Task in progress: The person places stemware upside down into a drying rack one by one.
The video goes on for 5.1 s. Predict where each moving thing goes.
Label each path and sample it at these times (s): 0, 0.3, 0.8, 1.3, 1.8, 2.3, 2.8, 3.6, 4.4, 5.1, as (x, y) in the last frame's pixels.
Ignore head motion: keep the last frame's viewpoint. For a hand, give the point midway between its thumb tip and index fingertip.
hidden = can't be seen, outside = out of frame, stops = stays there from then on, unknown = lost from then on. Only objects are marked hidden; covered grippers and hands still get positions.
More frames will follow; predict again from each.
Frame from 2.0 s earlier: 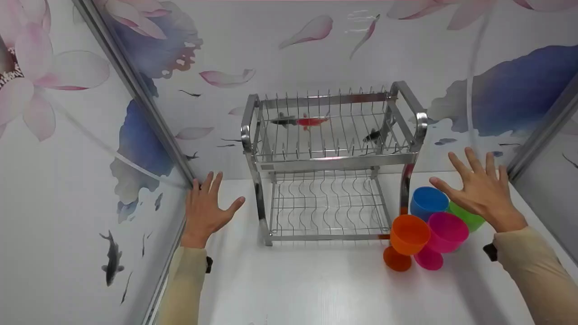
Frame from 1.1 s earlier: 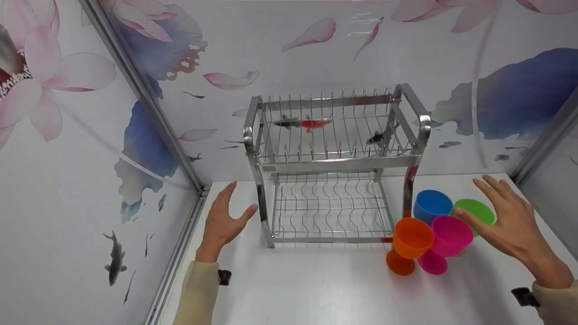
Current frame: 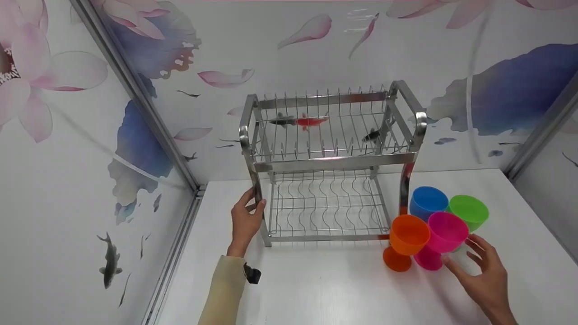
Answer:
pink plastic goblet: (443, 237) (443, 237) (443, 237) (448, 235) (463, 226) (463, 208) (431, 203) (398, 200) (383, 205) (376, 202)
left hand: (266, 193) (267, 194) (267, 195) (268, 195) (267, 196) (262, 201) (271, 202) (325, 207) (356, 207) (349, 204)
right hand: (458, 243) (452, 241) (439, 235) (444, 232) (460, 226) (463, 213) (436, 206) (398, 204) (376, 209) (381, 217)

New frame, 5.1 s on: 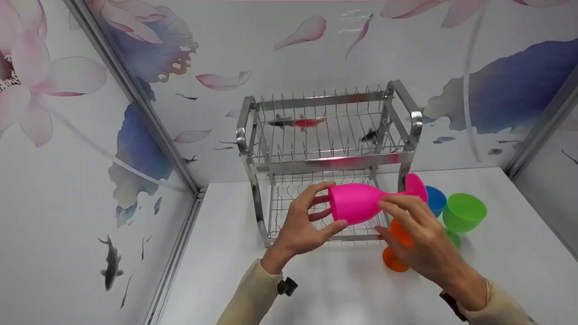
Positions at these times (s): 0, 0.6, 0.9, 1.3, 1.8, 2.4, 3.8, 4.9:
pink plastic goblet: (370, 201) (373, 200) (371, 201) (373, 200) (383, 178) (385, 123) (378, 83) (377, 101)
left hand: (345, 204) (345, 205) (344, 205) (344, 203) (302, 193) (258, 194) (264, 197) (264, 197)
right hand: (377, 216) (383, 203) (380, 198) (378, 198) (389, 175) (388, 120) (374, 82) (375, 99)

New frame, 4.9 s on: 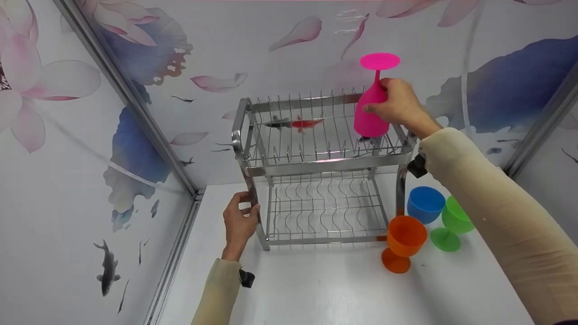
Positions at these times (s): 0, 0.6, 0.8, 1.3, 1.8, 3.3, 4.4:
right hand: (372, 100) (374, 101) (376, 98) (388, 99) (420, 135) (410, 245) (406, 241)

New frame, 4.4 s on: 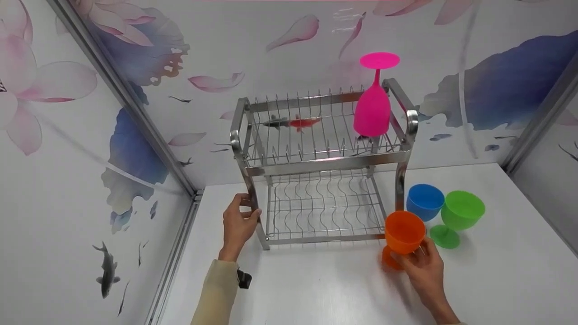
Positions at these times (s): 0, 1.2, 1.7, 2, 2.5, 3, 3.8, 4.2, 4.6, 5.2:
orange plastic goblet: (403, 238) (403, 212) (388, 208) (378, 208) (367, 207) (365, 208) (362, 205) (369, 209) (369, 209) (377, 185)
left hand: (262, 203) (284, 208) (311, 210) (326, 209) (338, 207) (339, 209) (333, 211) (338, 213) (339, 213) (303, 197)
right hand: (405, 239) (407, 215) (390, 211) (379, 211) (367, 210) (365, 212) (372, 228) (375, 211) (374, 209) (382, 186)

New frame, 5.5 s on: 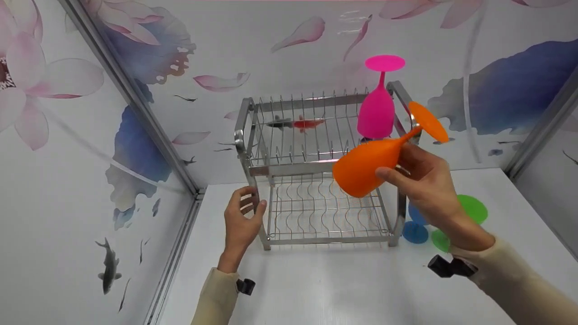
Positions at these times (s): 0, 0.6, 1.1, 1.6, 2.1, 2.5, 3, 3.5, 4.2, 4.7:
orange plastic goblet: (379, 158) (365, 124) (358, 99) (349, 78) (340, 83) (340, 93) (339, 100) (339, 105) stops
right hand: (384, 159) (367, 124) (357, 101) (346, 80) (340, 84) (340, 94) (340, 100) (340, 105) (345, 96) (379, 100)

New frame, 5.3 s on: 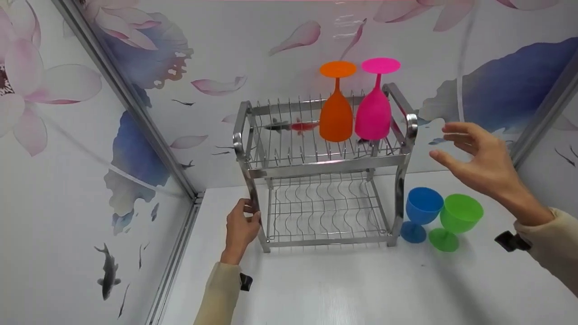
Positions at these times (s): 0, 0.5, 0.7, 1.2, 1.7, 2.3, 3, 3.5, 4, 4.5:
green plastic goblet: (457, 219) (457, 219) (457, 219) (457, 219) (457, 219) (458, 219) (459, 219) (465, 216) (478, 212) (474, 209)
right hand: (439, 144) (477, 173) (484, 185) (487, 212) (479, 226) (461, 227) (460, 223) (466, 221) (477, 219) (475, 218)

